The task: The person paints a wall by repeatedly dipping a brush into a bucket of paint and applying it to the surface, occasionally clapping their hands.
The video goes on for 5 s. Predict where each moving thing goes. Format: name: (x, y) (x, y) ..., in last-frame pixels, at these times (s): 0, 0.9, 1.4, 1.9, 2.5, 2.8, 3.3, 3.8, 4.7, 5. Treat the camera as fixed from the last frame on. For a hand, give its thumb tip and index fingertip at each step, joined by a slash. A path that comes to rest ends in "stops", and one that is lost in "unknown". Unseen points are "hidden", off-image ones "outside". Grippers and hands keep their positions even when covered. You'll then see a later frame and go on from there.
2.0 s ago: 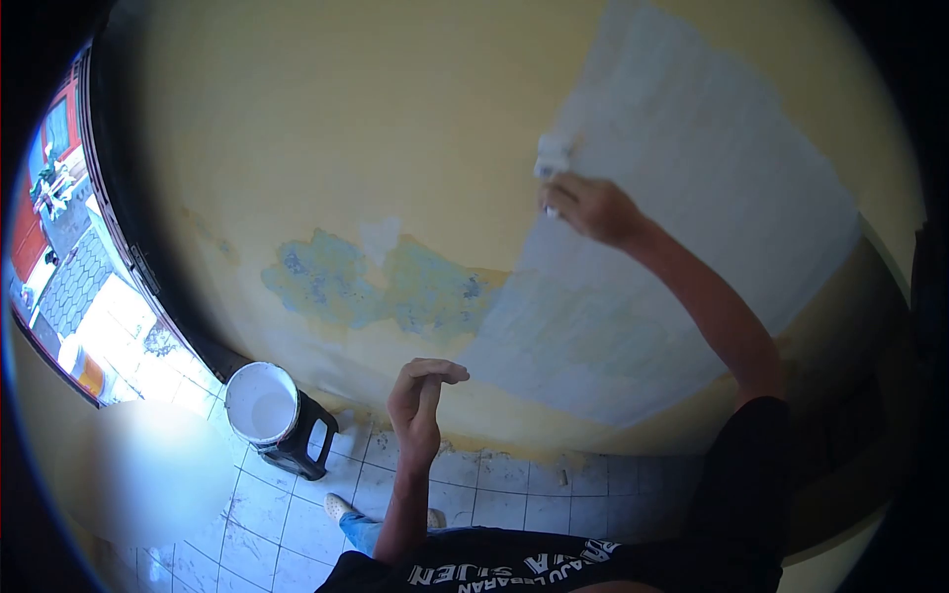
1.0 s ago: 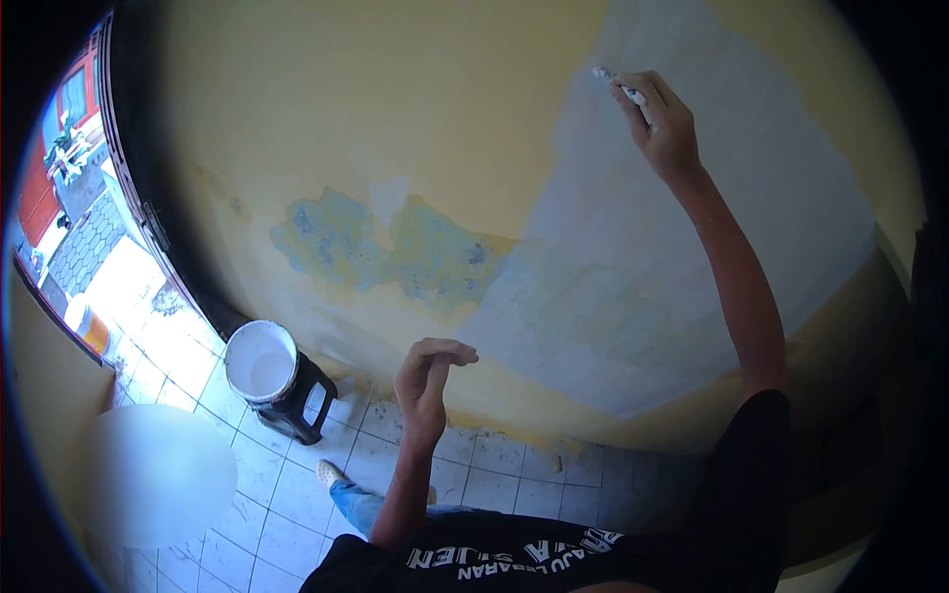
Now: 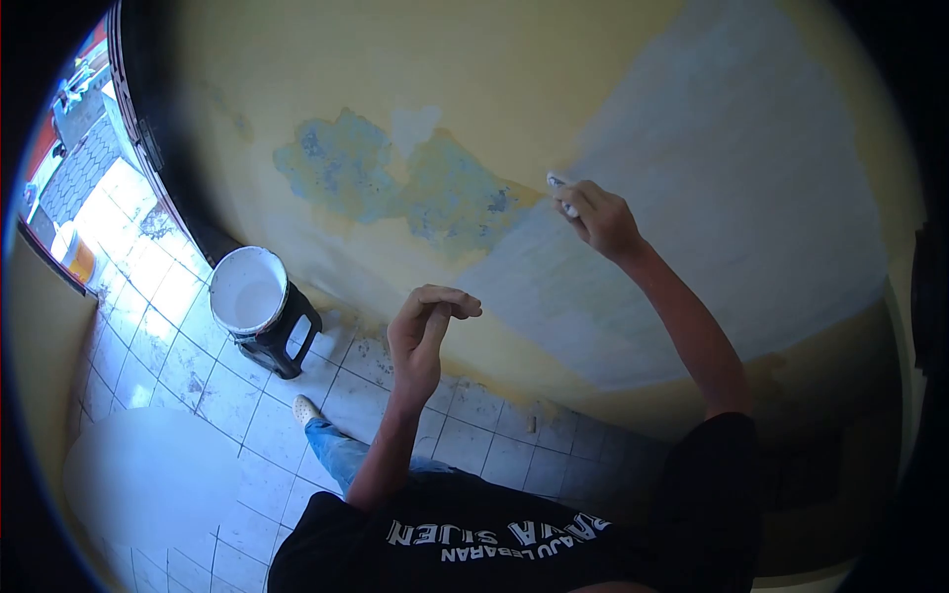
paint-covered paintbrush: (562, 193) (588, 163) (524, 216) (544, 173) (311, 256) (236, 276) (247, 300) (238, 301) (256, 270) (285, 249)
left hand: (445, 305)/(462, 297) (427, 293)/(442, 284) (374, 265)/(391, 254) (271, 193)/(283, 182) (182, 259)/(186, 244) (171, 326)/(175, 313) (158, 344)/(159, 332) (158, 346)/(159, 334) (154, 318)/(157, 306) (172, 301)/(178, 293)
right hand: (567, 204)/(565, 196) (589, 178)/(592, 170) (532, 229)/(530, 221) (543, 198)/(540, 188) (317, 255)/(317, 251) (240, 268)/(241, 266) (246, 292)/(249, 291) (236, 296)/(237, 295) (279, 245)/(278, 256) (318, 246)/(311, 251)

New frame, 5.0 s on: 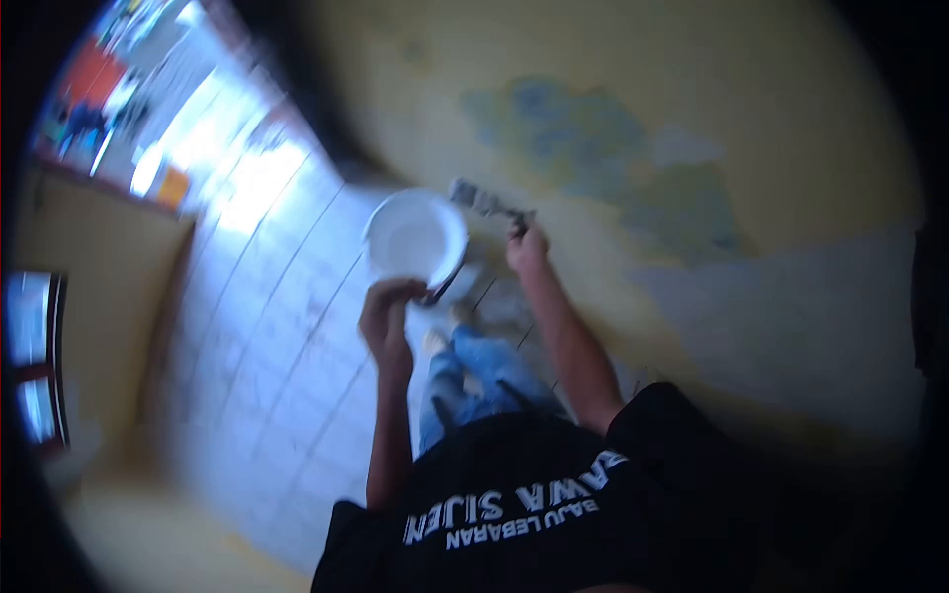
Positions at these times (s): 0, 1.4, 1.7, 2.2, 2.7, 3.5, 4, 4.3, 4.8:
paint-covered paintbrush: (492, 206) (828, 303) (863, 263) (847, 270) (857, 274) (760, 267) (809, 281) (721, 269) (761, 270)
left hand: (401, 298)/(410, 287) (665, 381)/(678, 376) (665, 382)/(676, 376) (664, 365)/(678, 359) (658, 360)/(673, 356) (637, 353)/(651, 350) (633, 349)/(647, 346) (610, 353)/(624, 349) (606, 345)/(621, 341)
right hand: (534, 211)/(525, 214) (815, 318)/(820, 323) (843, 280)/(845, 280) (828, 291)/(828, 294) (835, 285)/(842, 287) (747, 286)/(748, 284) (797, 295)/(799, 292) (711, 286)/(714, 281) (750, 288)/(751, 283)

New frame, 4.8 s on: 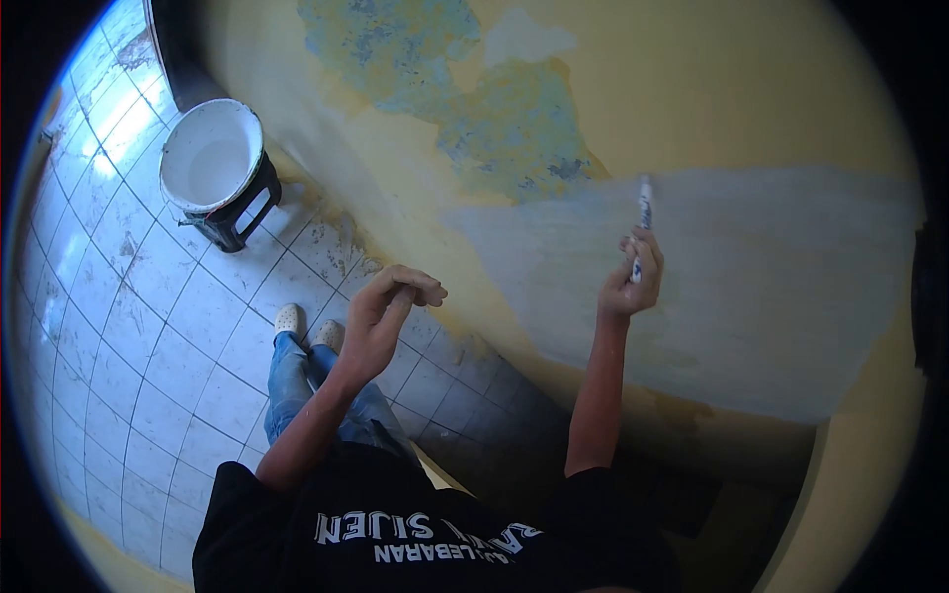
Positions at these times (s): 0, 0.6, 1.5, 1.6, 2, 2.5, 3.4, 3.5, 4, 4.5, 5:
paint-covered paintbrush: (644, 222) (538, 224) (409, 248) (388, 229) (270, 151) (204, 134) (200, 155) (197, 148) (204, 177) (224, 154) (241, 134)
left hand: (411, 291)/(432, 287) (348, 282)/(368, 276) (317, 287)/(339, 275) (294, 281)/(313, 265) (182, 246)/(190, 221) (124, 238)/(123, 218) (117, 255)/(117, 240) (117, 252)/(117, 238) (125, 250)/(126, 236) (132, 249)/(131, 234) (118, 240)/(118, 222)
right hand: (626, 242)/(628, 236) (536, 236)/(536, 229) (407, 249)/(414, 236) (393, 232)/(397, 221) (289, 143)/(291, 140) (205, 128)/(206, 125) (202, 151)/(207, 147) (203, 139)/(206, 138) (202, 166)/(203, 169) (223, 133)/(226, 138) (249, 107)/(253, 116)

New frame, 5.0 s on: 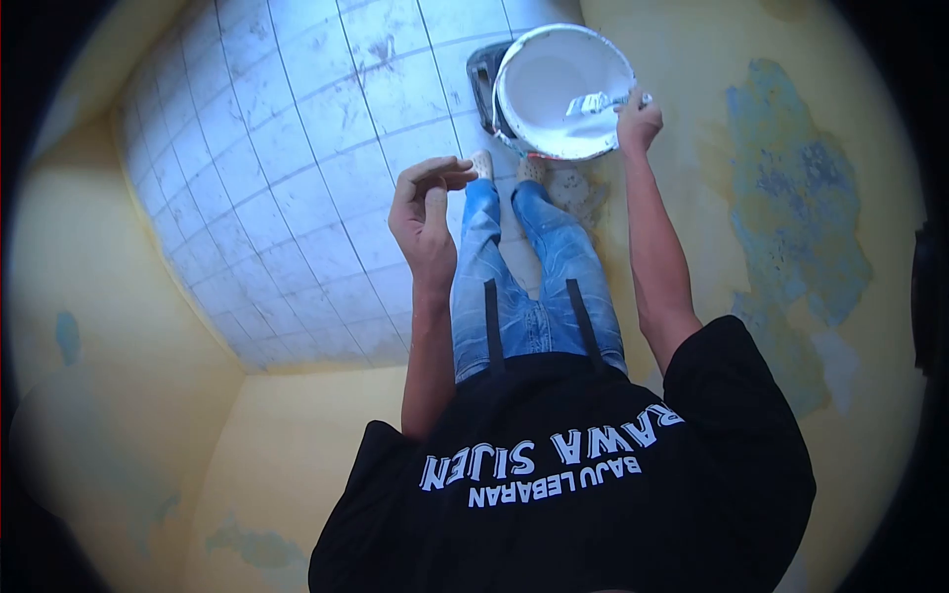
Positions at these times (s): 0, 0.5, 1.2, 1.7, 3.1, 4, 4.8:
paint-covered paintbrush: (605, 102) (643, 144) (689, 389) (658, 347) (657, 333) (672, 358) (700, 389)
left hand: (438, 182)/(450, 158) (581, 224)/(606, 207) (730, 440)/(735, 437) (737, 437)/(732, 440) (714, 420)/(706, 423) (712, 426)/(703, 429) (712, 428)/(704, 430)
right hand: (633, 89)/(627, 97) (679, 186)/(666, 177) (663, 413)/(672, 401) (637, 366)/(638, 353) (646, 345)/(649, 335) (654, 366)/(659, 359) (667, 392)/(673, 386)

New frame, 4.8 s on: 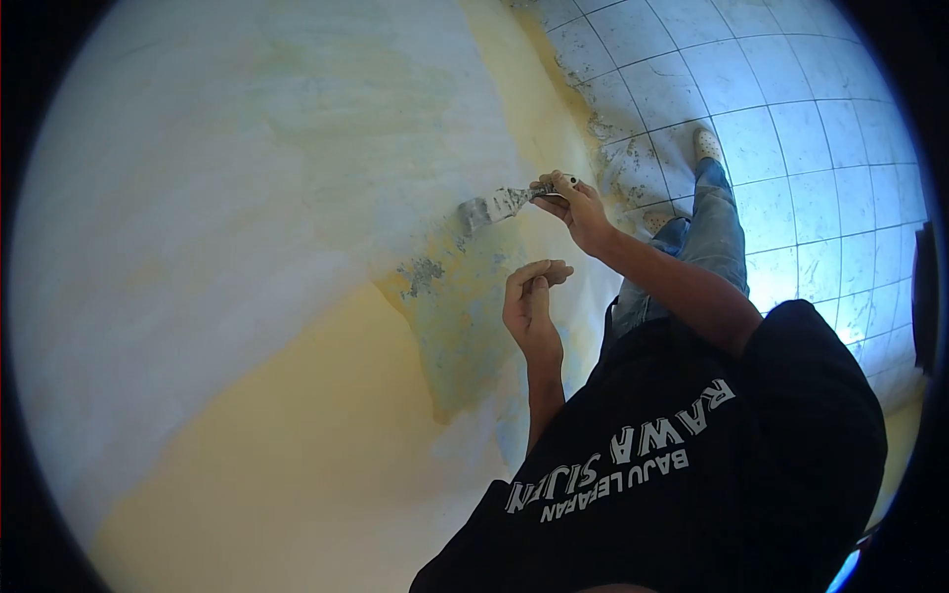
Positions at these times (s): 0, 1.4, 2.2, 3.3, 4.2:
paint-covered paintbrush: (513, 200) (525, 200) (482, 215) (279, 345) (250, 306)
left hand: (540, 279)/(545, 263) (474, 348)/(478, 337) (462, 379)/(463, 367) (450, 393)/(446, 379) (448, 407)/(443, 394)
right hand: (559, 175)/(549, 178) (547, 167)/(544, 176) (493, 178)/(491, 189) (278, 290)/(290, 308) (241, 235)/(261, 254)

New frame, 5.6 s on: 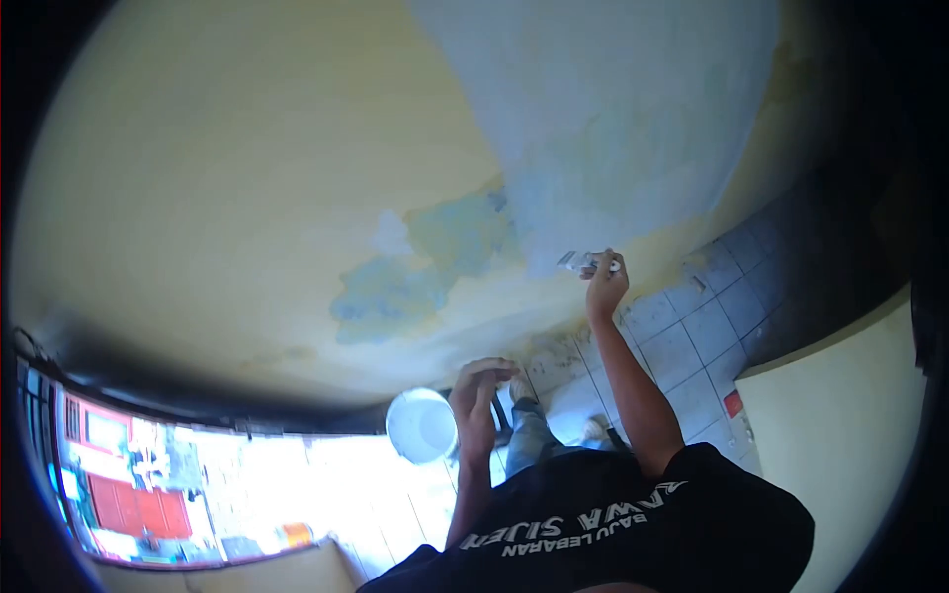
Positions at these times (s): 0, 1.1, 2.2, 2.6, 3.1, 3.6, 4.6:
paint-covered paintbrush: (587, 262) (641, 440) (398, 437) (413, 436) (412, 430) (420, 455) (408, 394)
left hand: (493, 377)/(504, 367) (392, 579)/(393, 571) (373, 510)/(371, 502) (381, 506)/(379, 498) (372, 509)/(371, 502) (373, 541)/(371, 533) (337, 549)/(333, 540)
right hand: (609, 248)/(600, 251) (676, 451)/(667, 430) (398, 437)/(396, 432) (414, 439)/(411, 433) (407, 422)/(412, 422) (410, 455)/(417, 450) (440, 367)/(437, 376)

